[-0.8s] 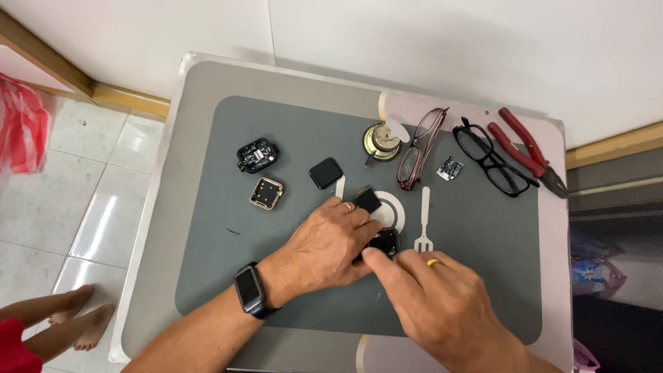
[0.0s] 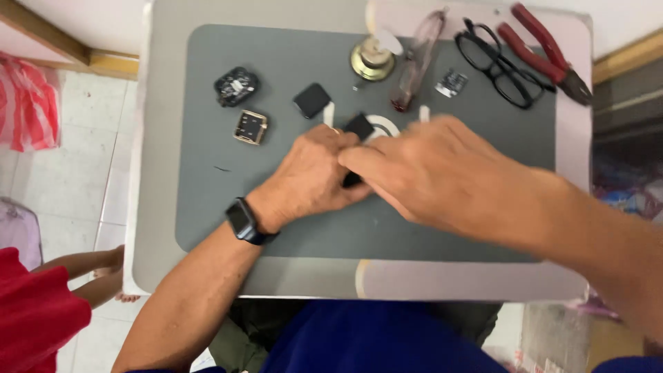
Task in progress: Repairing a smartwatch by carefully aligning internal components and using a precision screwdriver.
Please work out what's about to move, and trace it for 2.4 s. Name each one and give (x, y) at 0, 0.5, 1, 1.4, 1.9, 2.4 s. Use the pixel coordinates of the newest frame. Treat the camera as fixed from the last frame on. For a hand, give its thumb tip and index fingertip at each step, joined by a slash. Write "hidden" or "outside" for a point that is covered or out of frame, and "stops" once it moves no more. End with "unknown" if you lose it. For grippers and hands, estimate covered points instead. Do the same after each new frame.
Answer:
black smartwatch body: (354, 176) (353, 170) (358, 166) stops
left hand: (370, 178)/(350, 166) (368, 167)/(352, 165) (375, 172)/(366, 151) (372, 171)/(361, 152) (371, 172)/(364, 149) (370, 171)/(371, 142)
right hand: (371, 172)/(373, 168) (377, 149)/(391, 155) (392, 148)/(367, 138) (390, 151)/(360, 138) (378, 148)/(351, 134) (367, 153)/(347, 138)

